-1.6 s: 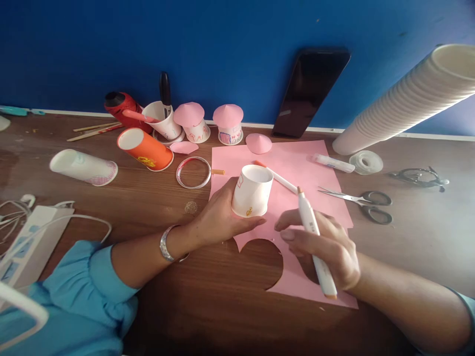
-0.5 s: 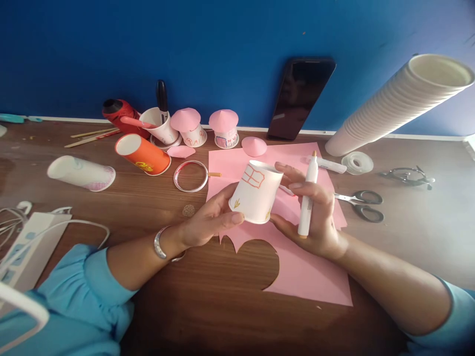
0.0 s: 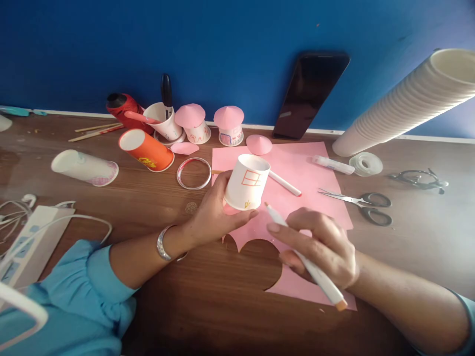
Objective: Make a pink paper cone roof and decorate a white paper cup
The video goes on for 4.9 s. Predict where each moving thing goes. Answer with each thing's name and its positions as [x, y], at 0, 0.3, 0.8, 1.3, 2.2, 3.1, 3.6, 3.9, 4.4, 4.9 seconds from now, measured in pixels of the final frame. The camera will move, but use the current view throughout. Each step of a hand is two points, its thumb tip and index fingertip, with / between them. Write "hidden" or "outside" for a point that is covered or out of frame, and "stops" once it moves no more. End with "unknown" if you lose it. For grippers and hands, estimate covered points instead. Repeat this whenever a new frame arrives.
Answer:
white paper cup with window drawings: [247, 183] [250, 186] [250, 187] [250, 187] [250, 186] [253, 191] [262, 189] [260, 194] [245, 181] [247, 184]
white marker with yellow-orange end: [306, 257] [294, 254] [292, 250] [290, 249] [291, 249] [290, 201] [309, 191] [308, 195] [310, 205] [293, 251]
left hand: [258, 212]/[241, 179] [256, 212]/[244, 180] [258, 212]/[243, 183] [257, 213]/[244, 184] [258, 212]/[243, 183] [264, 220]/[249, 180] [258, 223]/[257, 175] [258, 229]/[263, 183] [257, 210]/[239, 174] [255, 209]/[241, 180]
right hand: [285, 253]/[270, 225] [278, 239]/[270, 235] [279, 238]/[267, 231] [278, 237]/[267, 230] [279, 237]/[267, 229] [272, 213]/[271, 191] [276, 212]/[294, 185] [276, 216]/[293, 189] [288, 216]/[283, 191] [279, 255]/[266, 228]

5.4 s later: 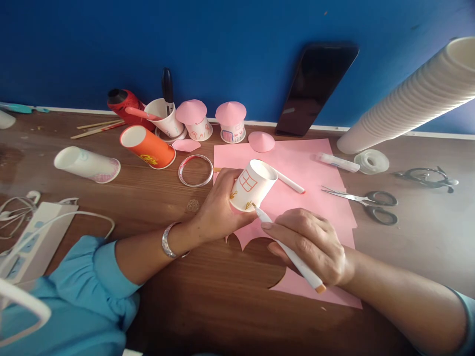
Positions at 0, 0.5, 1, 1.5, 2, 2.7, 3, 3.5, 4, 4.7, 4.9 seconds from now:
white paper cup with window drawings: [252, 186] [253, 186] [254, 186] [253, 186] [253, 186] [253, 186] [251, 185] [247, 180] [249, 178] [244, 168] [240, 164]
white marker with yellow-orange end: [289, 248] [287, 246] [287, 246] [288, 245] [287, 247] [288, 246] [298, 254] [307, 199] [306, 196] [308, 248] [309, 245]
left hand: [254, 209]/[247, 180] [253, 209]/[248, 181] [254, 210]/[248, 181] [256, 209]/[248, 179] [254, 209]/[249, 180] [255, 209]/[249, 179] [258, 210]/[246, 179] [259, 208]/[242, 176] [255, 215]/[251, 171] [238, 192]/[256, 171] [224, 180]/[255, 175]
right hand: [274, 245]/[263, 228] [272, 241]/[262, 226] [272, 239]/[263, 226] [273, 238]/[264, 225] [273, 240]/[262, 226] [275, 240]/[262, 224] [287, 253]/[269, 248] [289, 207]/[284, 190] [285, 207]/[285, 188] [301, 254]/[278, 248] [294, 247]/[281, 241]

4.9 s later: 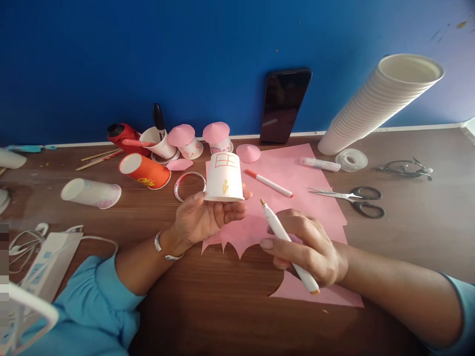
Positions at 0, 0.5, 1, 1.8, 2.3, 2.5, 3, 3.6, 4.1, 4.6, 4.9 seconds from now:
white paper cup with window drawings: [225, 178] [228, 182] [233, 188] [234, 189] [237, 189] [238, 191] stops
left hand: [209, 195]/[241, 186] [214, 194]/[237, 185] [245, 219]/[238, 183] [250, 218]/[245, 184] stops
right hand: [278, 250]/[263, 245] [279, 261]/[259, 239] [275, 248]/[265, 238] [275, 242]/[265, 230] [270, 240]/[266, 231] [271, 242]/[266, 231] [270, 239]/[264, 230] [270, 237]/[265, 227] [270, 237]/[265, 228] [268, 238]/[265, 231] [269, 236]/[265, 227]

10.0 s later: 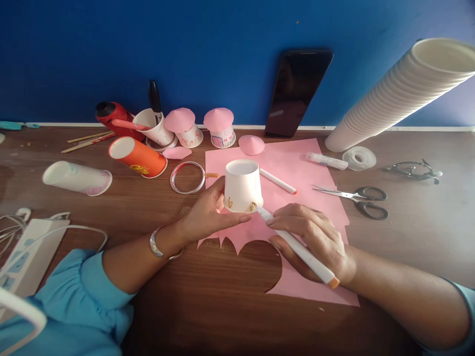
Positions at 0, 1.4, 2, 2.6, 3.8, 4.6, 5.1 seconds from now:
white paper cup with window drawings: [243, 186] [243, 186] [245, 194] [247, 203] stops
white marker with yellow-orange end: [297, 246] [296, 246] [299, 205] [288, 182] [317, 217] [299, 246] [272, 189]
yellow-orange marker cap: [212, 175] [212, 175] [212, 175] [212, 175] [208, 169] [241, 228] [219, 189]
left hand: [255, 219]/[247, 189] [255, 218]/[247, 188] [251, 213]/[244, 179] [244, 229]/[248, 187] [210, 169]/[215, 169] [239, 229]/[249, 226] [223, 193]/[230, 189]
right hand: [274, 235]/[270, 229] [274, 235]/[269, 228] [287, 212]/[277, 201] [292, 189]/[276, 180] [297, 214]/[285, 199] [273, 251]/[272, 243] [273, 222]/[270, 196]

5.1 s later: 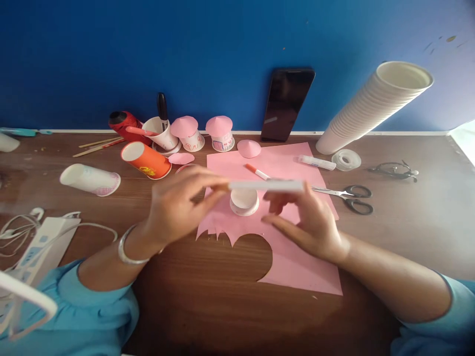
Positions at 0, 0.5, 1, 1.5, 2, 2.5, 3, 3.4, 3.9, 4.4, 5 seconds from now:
white paper cup with window drawings: [244, 201] [244, 201] [244, 201] [244, 201] [244, 201] [244, 201] [247, 202] [241, 192] [240, 193] [236, 186] [261, 182]
white marker with yellow-orange end: [266, 186] [223, 157] stops
white marker with red end: [263, 176] [269, 179] [266, 200] [281, 171] [270, 202] [285, 173] [281, 181] [282, 182] [268, 202] [300, 181] [342, 180]
yellow-orange marker cap: [220, 186] [201, 164] stops
red marker cap: [251, 168] [252, 171] [246, 181] [256, 155] [222, 196] [214, 175] stops
left hand: [224, 190]/[230, 186] [206, 161]/[206, 150] [218, 176]/[228, 166] [220, 184]/[230, 166] [215, 195]/[228, 186] [218, 182]/[225, 168] [245, 222]/[250, 186] [243, 218]/[245, 183] [252, 229]/[253, 201] [249, 213]/[244, 189] [279, 206]/[263, 186]
right hand: [267, 214]/[264, 191] [279, 181]/[275, 181] [275, 186]/[270, 182] [286, 182]/[274, 166] [283, 204]/[269, 192] [282, 181]/[280, 174] [277, 187]/[273, 185] [267, 206]/[273, 194] [268, 212]/[261, 214] [301, 191]/[289, 172] [328, 174]/[319, 182]

